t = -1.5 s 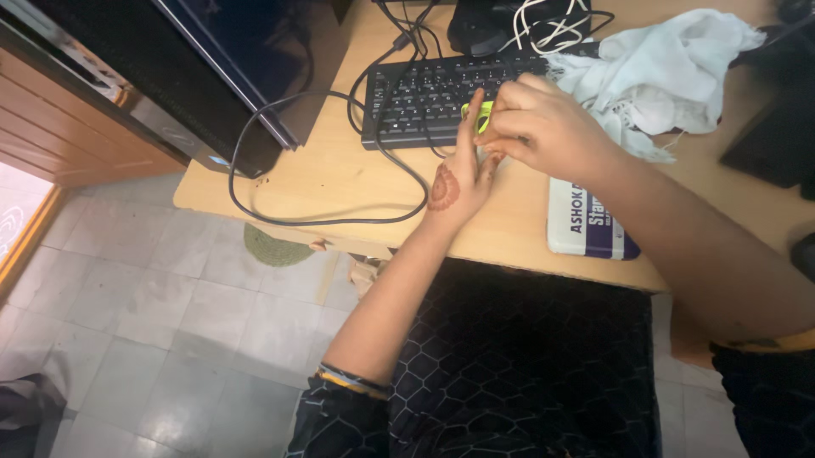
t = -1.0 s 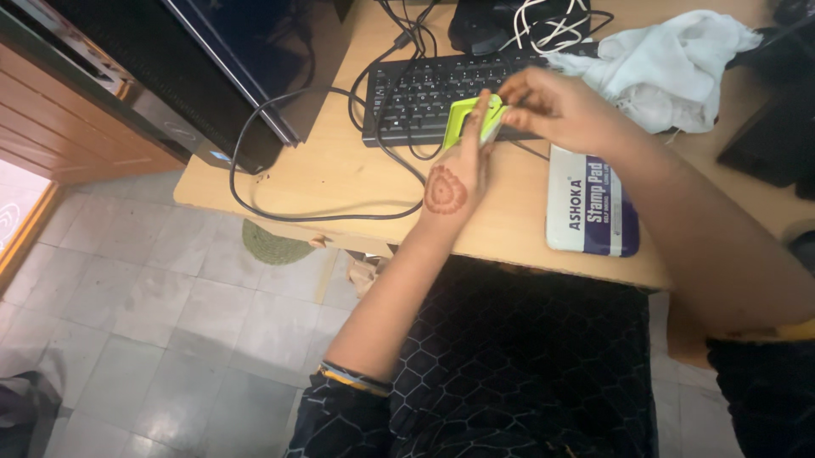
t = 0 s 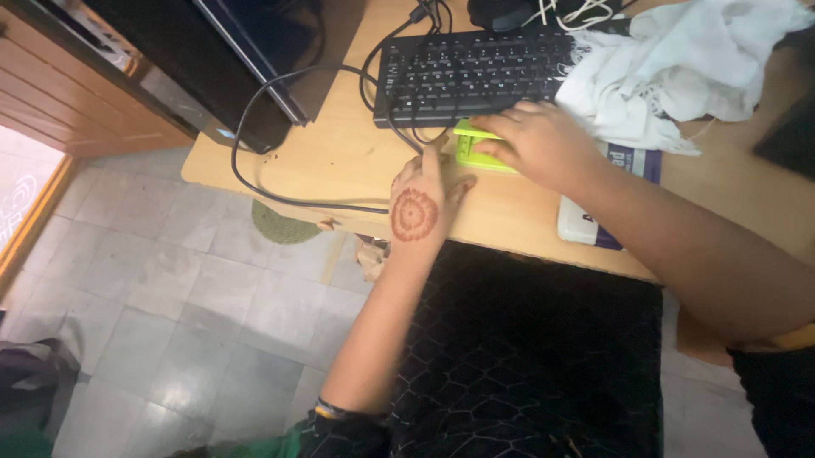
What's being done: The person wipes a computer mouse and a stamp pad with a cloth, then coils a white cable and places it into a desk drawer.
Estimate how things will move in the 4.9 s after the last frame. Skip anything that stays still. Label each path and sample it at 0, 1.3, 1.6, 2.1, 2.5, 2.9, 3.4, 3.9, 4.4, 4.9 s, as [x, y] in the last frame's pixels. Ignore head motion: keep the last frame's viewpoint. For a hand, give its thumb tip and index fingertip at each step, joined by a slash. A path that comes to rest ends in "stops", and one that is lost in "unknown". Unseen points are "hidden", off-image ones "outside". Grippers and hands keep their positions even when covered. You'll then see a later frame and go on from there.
lime green hole punch: [488, 146] [508, 150] [508, 152] [508, 150] [518, 125] [536, 111] [536, 115] [469, 89] [467, 81] [466, 81]
left hand: [470, 185]/[443, 135] [481, 184]/[459, 95] [483, 186]/[456, 95] [481, 185]/[453, 95] [482, 188]/[449, 97] [483, 180]/[466, 115] [519, 134]/[509, 99] [443, 116]/[433, 102] [447, 114]/[433, 102] [449, 113]/[432, 104]
right hand: [478, 154]/[478, 120] [496, 142]/[485, 124] [498, 145]/[484, 127] [497, 140]/[483, 124] [520, 107]/[509, 96] [554, 75]/[543, 102] [545, 79]/[528, 97] [529, 134]/[525, 127] [527, 149]/[517, 149] [529, 147]/[530, 140]

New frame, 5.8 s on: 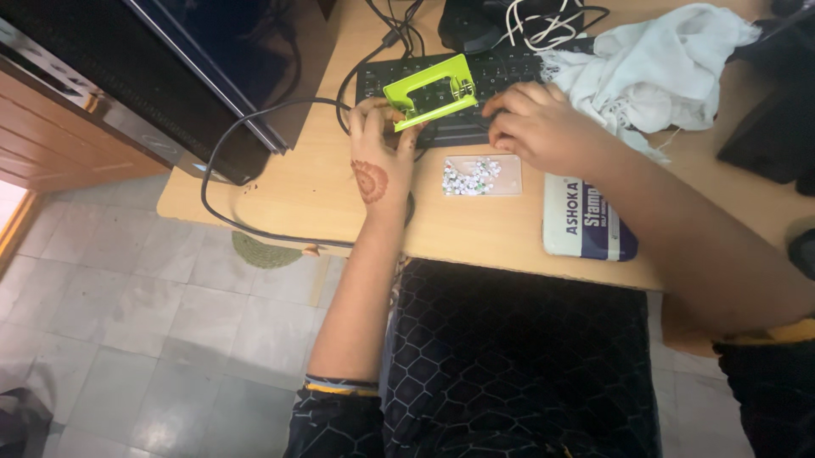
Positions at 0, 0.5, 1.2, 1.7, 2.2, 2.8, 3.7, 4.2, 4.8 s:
lime green hole punch: [430, 93] [437, 95] [439, 93] [439, 92] [439, 96] [440, 94] [443, 97] [447, 98] [449, 101]
clear plastic punch tray with paper bits: [481, 176] [481, 176] [481, 176] [481, 176] [481, 176] [481, 176] [497, 182] stops
right hand: [498, 151]/[498, 143] [494, 152]/[506, 141] [513, 153]/[502, 150] [513, 140]/[508, 137] [527, 166]/[520, 155] [515, 128]/[511, 116] [494, 172]/[466, 183] [485, 187]/[476, 181] [490, 172]/[487, 166]

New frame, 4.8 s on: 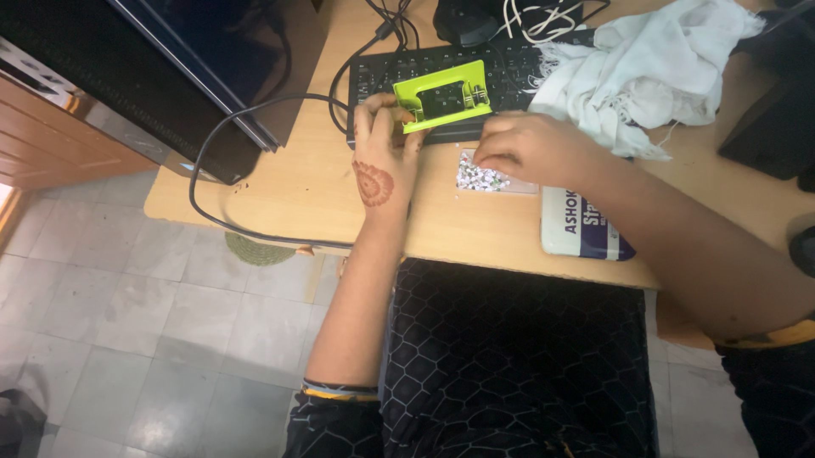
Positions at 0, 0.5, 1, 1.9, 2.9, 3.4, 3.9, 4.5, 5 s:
lime green hole punch: [443, 97] [464, 112] [486, 127] [506, 89] [515, 77] [510, 82] [507, 95] [513, 99] [491, 117]
clear plastic punch tray with paper bits: [495, 174] [495, 172] [495, 172] [492, 168] [496, 174] [558, 179] [570, 178] stops
left hand: [422, 129]/[409, 115] [433, 138]/[425, 125] [456, 150]/[442, 118] [474, 203]/[453, 148] [477, 202]/[452, 155] [537, 211]/[517, 155] [470, 167]/[480, 143] [457, 216]/[447, 218] [399, 188]/[405, 166]
right hand: [485, 168]/[482, 162] [502, 103]/[496, 71] [491, 122]/[506, 117] [515, 83]/[515, 85] [527, 64]/[519, 68] [521, 74]/[521, 82] [515, 92]/[522, 91] [519, 93]/[530, 99] [496, 107]/[508, 102]

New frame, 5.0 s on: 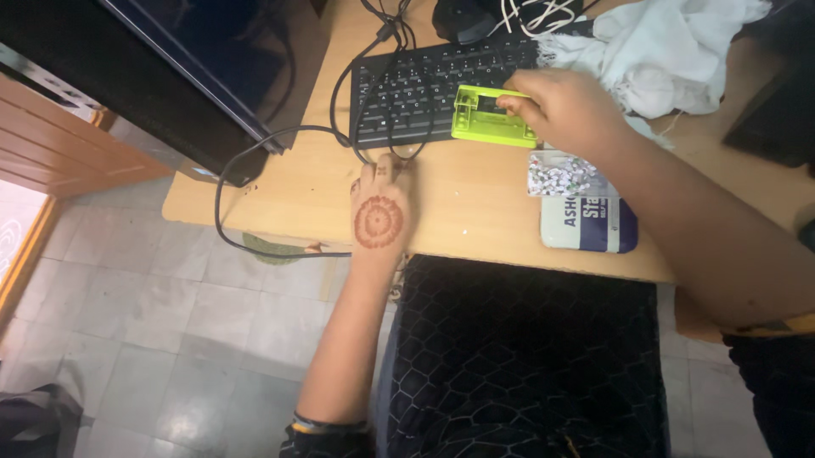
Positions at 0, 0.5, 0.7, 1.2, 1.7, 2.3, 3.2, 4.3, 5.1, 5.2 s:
lime green hole punch: [495, 116] [506, 110] [511, 105] [551, 105] [600, 145] [591, 162] [590, 159] [583, 161] [557, 141] [545, 126]
clear plastic punch tray with paper bits: [572, 174] [572, 174] [572, 174] [572, 174] [591, 176] [592, 181] [590, 178] [584, 176] [554, 100] [549, 87]
left hand: [404, 189]/[410, 167] [451, 215]/[445, 175] [474, 241]/[472, 192] [513, 209]/[493, 191] [556, 210]/[531, 113] [558, 201]/[543, 122] [555, 197]/[533, 120] [555, 195]/[535, 126] [533, 153]/[525, 126] [520, 144]/[511, 121]
right hand: [500, 106]/[513, 100] [513, 99]/[523, 95] [519, 93]/[532, 90] [570, 92]/[563, 81] [620, 133]/[619, 117] [614, 153]/[604, 133] [612, 151]/[603, 132] [595, 166]/[596, 143] [609, 142]/[611, 92] [609, 120]/[601, 88]

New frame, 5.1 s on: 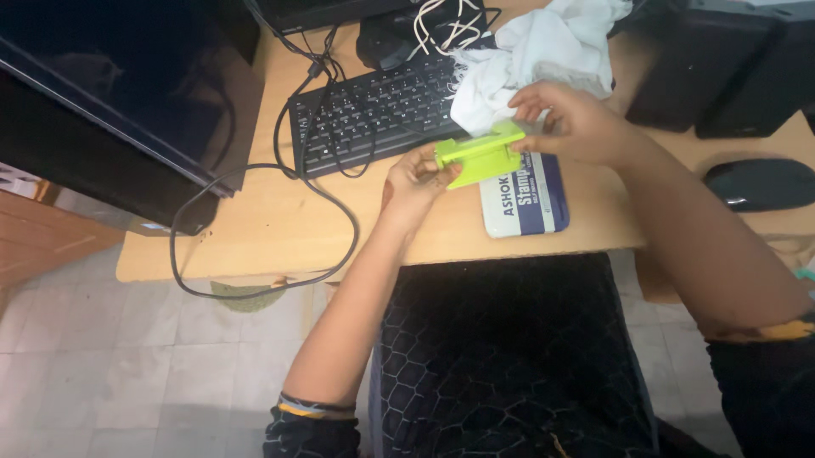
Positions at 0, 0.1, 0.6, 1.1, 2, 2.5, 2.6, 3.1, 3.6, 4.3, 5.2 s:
lime green hole punch: [479, 155] [466, 143] [441, 82] [455, 98] [469, 126] [464, 131] [465, 128] [461, 111] [468, 119] [454, 112] [480, 94]
clear plastic punch tray with paper bits: [465, 120] [459, 110] [439, 75] [456, 93] [469, 99] [462, 107] [463, 103] [457, 90] [466, 96] [450, 83] hidden
left hand: [460, 168]/[450, 146] [447, 162]/[437, 143] [428, 113]/[414, 83] [430, 128]/[416, 96] [425, 139]/[423, 107] [417, 137]/[421, 110] [419, 139]/[418, 112] [416, 130]/[410, 108] [417, 131]/[413, 108] [414, 127]/[399, 102] [422, 116]/[420, 84]
right hand: [522, 150]/[515, 107] [517, 131]/[506, 104] [481, 74]/[467, 61] [500, 108]/[484, 70] [488, 116]/[484, 91] [480, 114]/[485, 98] [478, 109]/[481, 88] [469, 97]/[498, 59] [476, 102]/[513, 79] [492, 102]/[488, 65] [511, 66]/[491, 73]

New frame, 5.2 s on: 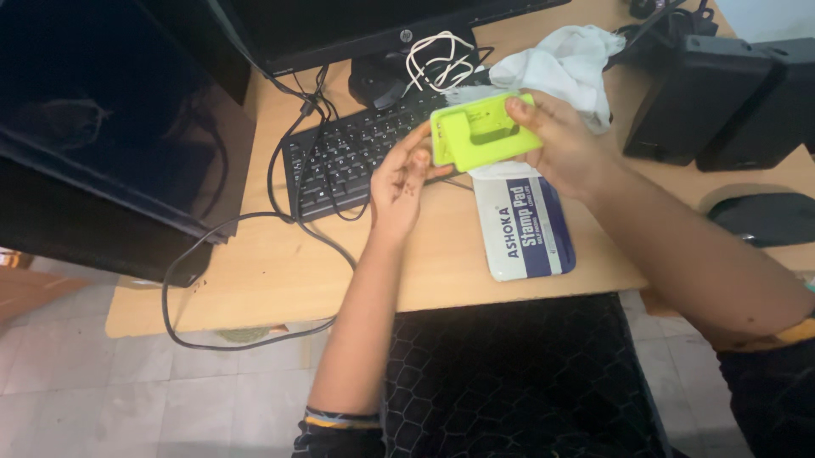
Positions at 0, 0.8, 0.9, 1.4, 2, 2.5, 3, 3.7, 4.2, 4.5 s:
lime green hole punch: [485, 131] [498, 118] [499, 119] [479, 111] [477, 112] [478, 117] [481, 121] [638, 174] [656, 203] [658, 206]
left hand: [428, 154]/[425, 123] [447, 136]/[455, 120] [449, 136]/[458, 118] [440, 136]/[449, 119] [434, 127]/[445, 114] [448, 132]/[440, 117] [455, 134]/[445, 111] [602, 170]/[606, 132] [631, 192]/[611, 183] [628, 191]/[607, 181]
right hand: [515, 103]/[495, 110] [530, 82]/[514, 92] [536, 79]/[515, 94] [537, 76]/[502, 82] [511, 130]/[490, 94] [503, 134]/[489, 95] [501, 132]/[485, 98] [666, 200]/[655, 153] [669, 234]/[674, 192] [739, 275]/[746, 203]

